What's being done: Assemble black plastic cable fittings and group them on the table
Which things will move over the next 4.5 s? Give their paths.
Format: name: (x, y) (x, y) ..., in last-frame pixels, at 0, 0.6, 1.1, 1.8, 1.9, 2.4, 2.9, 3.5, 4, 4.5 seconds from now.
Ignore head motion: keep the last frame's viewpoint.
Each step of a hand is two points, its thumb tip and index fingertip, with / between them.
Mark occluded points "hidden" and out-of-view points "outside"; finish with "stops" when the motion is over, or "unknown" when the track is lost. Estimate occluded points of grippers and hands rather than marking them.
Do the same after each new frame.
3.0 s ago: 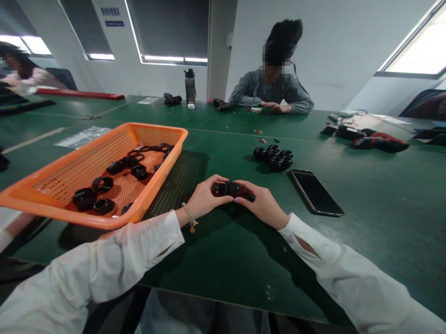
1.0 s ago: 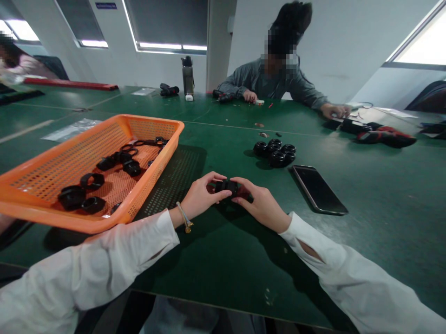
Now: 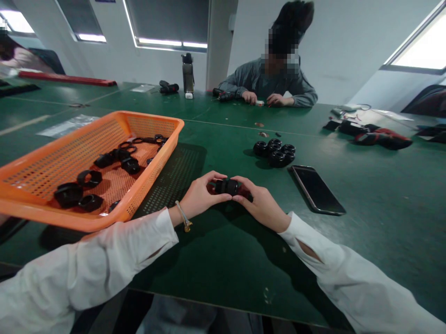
black plastic cable fitting: (231, 187) (232, 187) (233, 189) (232, 188) (231, 191) (226, 196) stops
left hand: (231, 197)/(227, 181) (230, 189)/(229, 184) (232, 194)/(231, 188) (229, 185)/(229, 183) (226, 179)/(227, 187) (218, 183)/(222, 189) (215, 179)/(218, 186) (216, 176)/(221, 188) (217, 182)/(217, 183) (219, 181)/(217, 183)
right hand: (235, 196)/(228, 182) (233, 197)/(229, 179) (233, 197)/(228, 185) (233, 196)/(227, 182) (231, 199)/(225, 183) (221, 204)/(221, 189) (224, 199)/(222, 189) (228, 199)/(223, 186) (221, 204)/(221, 187) (223, 198)/(223, 189)

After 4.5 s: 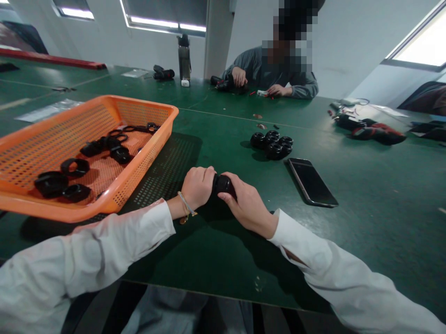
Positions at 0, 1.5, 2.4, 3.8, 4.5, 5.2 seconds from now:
left hand: (214, 172)/(212, 175) (212, 171)/(212, 177) (218, 173)/(216, 185) (212, 166)/(217, 178) (212, 166)/(217, 180) (213, 175)/(215, 176)
right hand: (218, 190)/(217, 181) (223, 187)/(220, 177) (226, 177)/(224, 193) (224, 183)/(221, 180) (223, 189)/(219, 171) (222, 184)/(220, 176)

